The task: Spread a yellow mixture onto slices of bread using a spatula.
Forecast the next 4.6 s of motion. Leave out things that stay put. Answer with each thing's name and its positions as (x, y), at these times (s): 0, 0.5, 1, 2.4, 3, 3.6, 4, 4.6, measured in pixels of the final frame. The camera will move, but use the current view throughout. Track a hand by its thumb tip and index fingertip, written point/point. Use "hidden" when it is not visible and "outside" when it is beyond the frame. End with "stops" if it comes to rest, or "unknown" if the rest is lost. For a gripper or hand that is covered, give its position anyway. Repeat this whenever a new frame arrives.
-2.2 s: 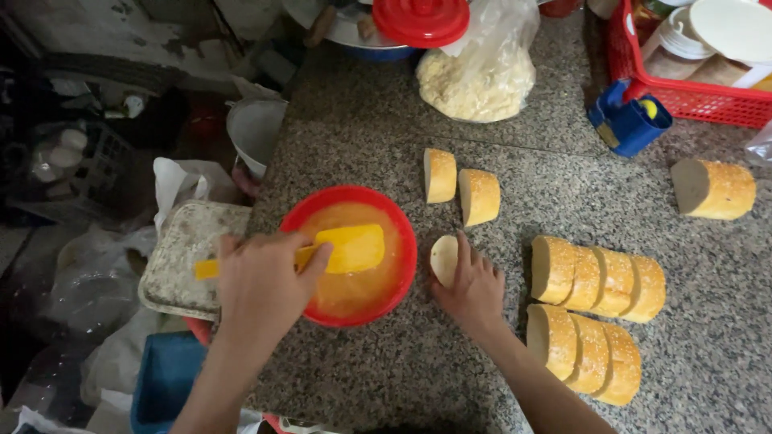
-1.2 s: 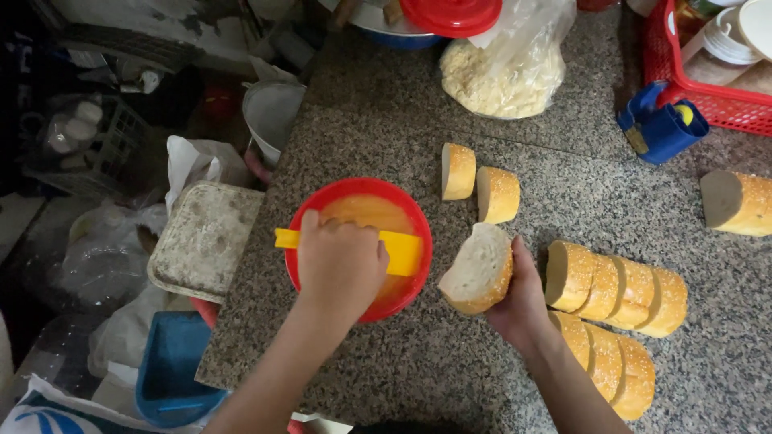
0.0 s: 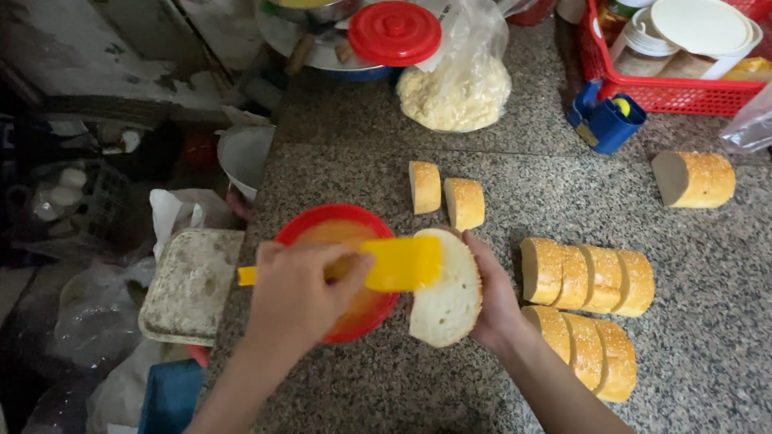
yellow spatula: (362, 266) (357, 247) (312, 264) (382, 282) (384, 241) (370, 315) (397, 275) (485, 297)
sesame bread slice: (445, 289) (455, 293) (465, 277) (451, 253) (436, 302) (463, 281) (522, 291) (659, 369)
left hand: (372, 261)/(352, 263) (376, 243)/(354, 240) (320, 261)/(306, 277) (386, 289)/(381, 270) (401, 235)/(379, 235) (380, 313)/(367, 297) (403, 277)/(385, 277) (498, 301)/(474, 307)
right hand: (474, 227)/(435, 238) (480, 236)/(440, 248) (493, 236)/(459, 245) (487, 223)/(445, 224) (443, 252)/(415, 266) (491, 239)/(451, 257) (568, 253)/(523, 260) (706, 349)/(676, 338)

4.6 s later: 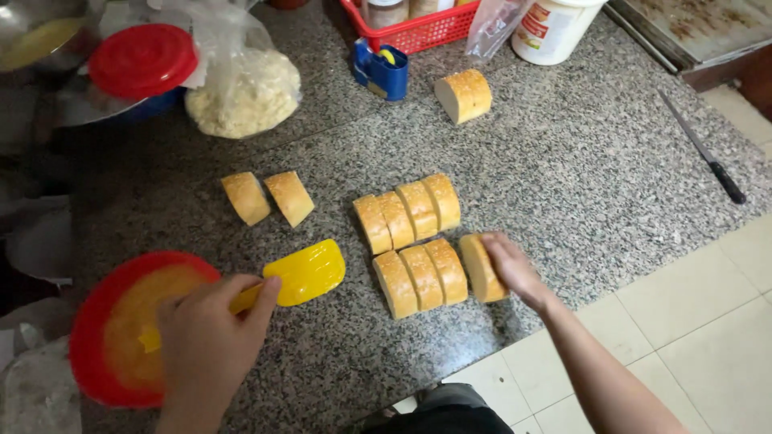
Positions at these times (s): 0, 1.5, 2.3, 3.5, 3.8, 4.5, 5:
yellow spatula: (263, 288) (287, 208) (238, 229) (111, 336) (116, 324) (72, 313) (141, 317)
sesame bread slice: (456, 98) (460, 80) (410, 96) (264, 269) (263, 274) (248, 270) (262, 264)
left hand: (273, 287)/(258, 301) (293, 215)/(278, 213) (238, 233)/(222, 239) (117, 338)/(112, 347) (121, 321)/(127, 338) (81, 310)/(75, 303) (150, 327)/(139, 304)
right hand: (484, 239)/(472, 239) (457, 96)/(477, 81) (395, 96)/(430, 66) (258, 221)/(246, 245) (247, 227)/(241, 253) (245, 215)/(235, 239) (267, 218)/(247, 233)

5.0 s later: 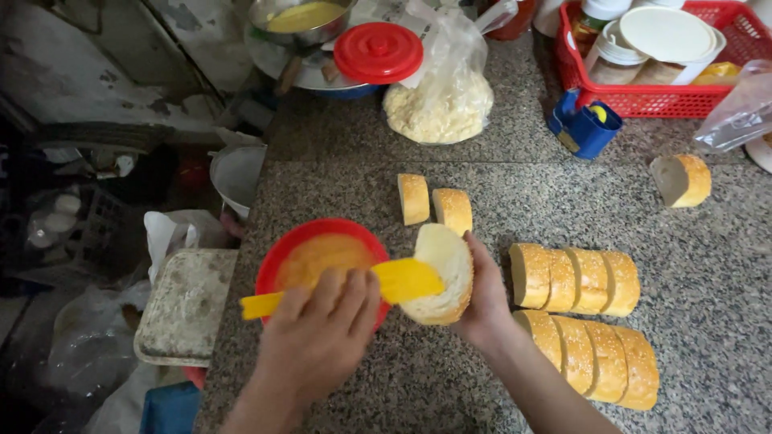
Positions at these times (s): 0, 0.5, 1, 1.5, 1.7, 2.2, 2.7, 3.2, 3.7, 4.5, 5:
yellow spatula: (362, 288) (314, 272) (286, 269) (320, 282) (320, 287) (319, 286) (316, 279) (344, 304) (355, 238) (377, 298) (339, 284)
sesame bread slice: (439, 275) (440, 285) (447, 280) (449, 275) (450, 278) (441, 280) (432, 272) (446, 257) (421, 305) (442, 292) (458, 286)
left hand: (365, 300)/(366, 277) (324, 267)/(308, 275) (298, 257)/(287, 267) (323, 280)/(320, 291) (326, 284)/(328, 299) (316, 281)/(319, 293) (314, 269)/(316, 279) (340, 319)/(352, 288) (376, 237)/(357, 230) (391, 290)/(370, 319) (348, 276)/(337, 267)
right hand: (475, 237)/(436, 240) (472, 238)/(434, 248) (478, 236)/(441, 244) (473, 242)/(441, 249) (473, 244)/(443, 251) (467, 244)/(430, 252) (469, 239)/(436, 242) (479, 225)/(440, 229) (430, 258)/(404, 272) (451, 242)/(425, 267) (471, 238)/(439, 260)

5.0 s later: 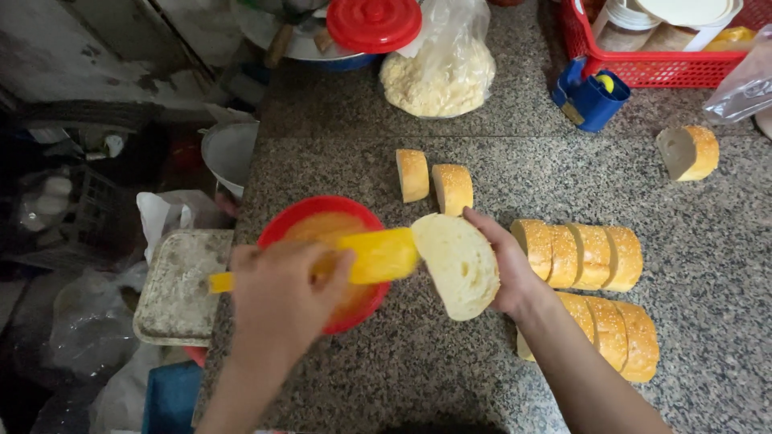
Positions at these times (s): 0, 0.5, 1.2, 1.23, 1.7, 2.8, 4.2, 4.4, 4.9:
yellow spatula: (335, 263) (290, 270) (305, 258) (308, 258) (319, 263) (322, 288) (284, 257) (292, 269) (313, 256)
sesame bread slice: (458, 264) (439, 257) (433, 247) (434, 248) (435, 271) (436, 262) (447, 272) (444, 271) (443, 262)
left hand: (345, 255)/(333, 246) (300, 265)/(285, 265) (313, 256)/(300, 264) (316, 258)/(304, 264) (327, 259)/(322, 271) (315, 293)/(325, 271) (302, 244)/(283, 256) (302, 266)/(286, 279) (328, 254)/(326, 268)
right hand: (473, 214)/(439, 238) (434, 286)/(467, 236) (431, 245)/(456, 201) (437, 243)/(454, 203) (457, 224)/(428, 241) (466, 219)/(424, 223) (474, 222)/(439, 234) (471, 231)/(445, 240) (467, 227)/(430, 237)

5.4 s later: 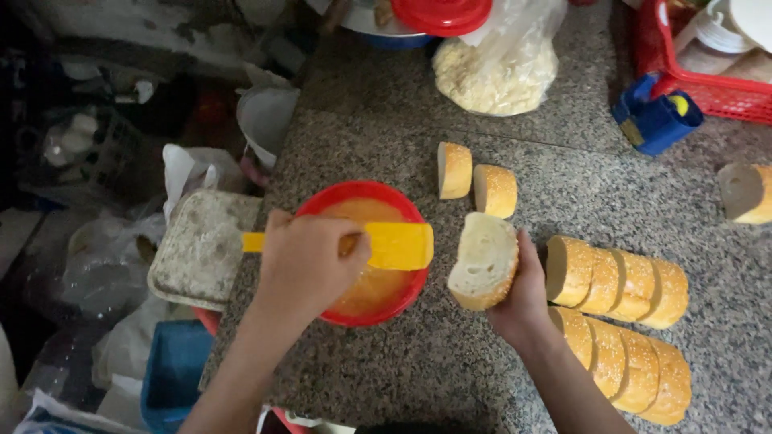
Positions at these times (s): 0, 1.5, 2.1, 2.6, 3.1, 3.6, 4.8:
yellow spatula: (359, 245) (463, 295) (388, 288) (422, 265) (519, 287) (528, 278) (472, 244)
sesame bread slice: (485, 262) (464, 302) (486, 293) (650, 312) (708, 312) (684, 293) (696, 300)
sesame bread slice: (748, 193) (748, 193) (748, 193) (748, 193) (748, 193) (748, 193) (720, 162)
left hand: (356, 238)/(351, 243) (488, 307)/(465, 287) (402, 294)/(387, 274) (438, 270)/(407, 269) (534, 291)/(503, 290) (546, 281)/(513, 277) (484, 247)/(463, 238)
right hand: (526, 235)/(487, 229) (478, 251)/(452, 268) (515, 250)/(475, 262) (746, 292)/(686, 285) outside/(762, 293) (764, 266)/(735, 260) (725, 164)/outside

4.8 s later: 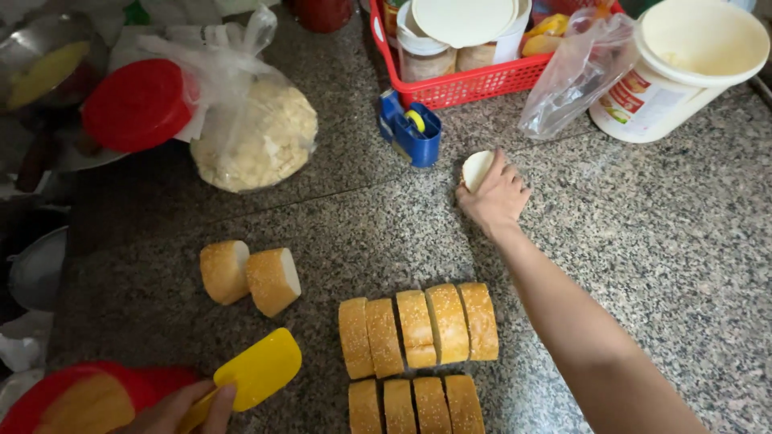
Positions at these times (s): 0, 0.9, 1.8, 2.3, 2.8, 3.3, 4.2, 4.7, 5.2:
yellow spatula: (215, 393) outside outside outside outside outside outside outside outside
sesame bread slice: (479, 172) (277, 380) (208, 424) (212, 418) outside outside outside (237, 416) (216, 423)
left hand: (224, 395)/(210, 385) outside outside outside outside outside outside outside outside
right hand: (462, 187)/(504, 146) (258, 365)/(222, 377) (162, 423)/(158, 415) (176, 406)/(169, 402) outside outside outside/(188, 401) (191, 414)/(193, 407) (182, 424)/(172, 420)

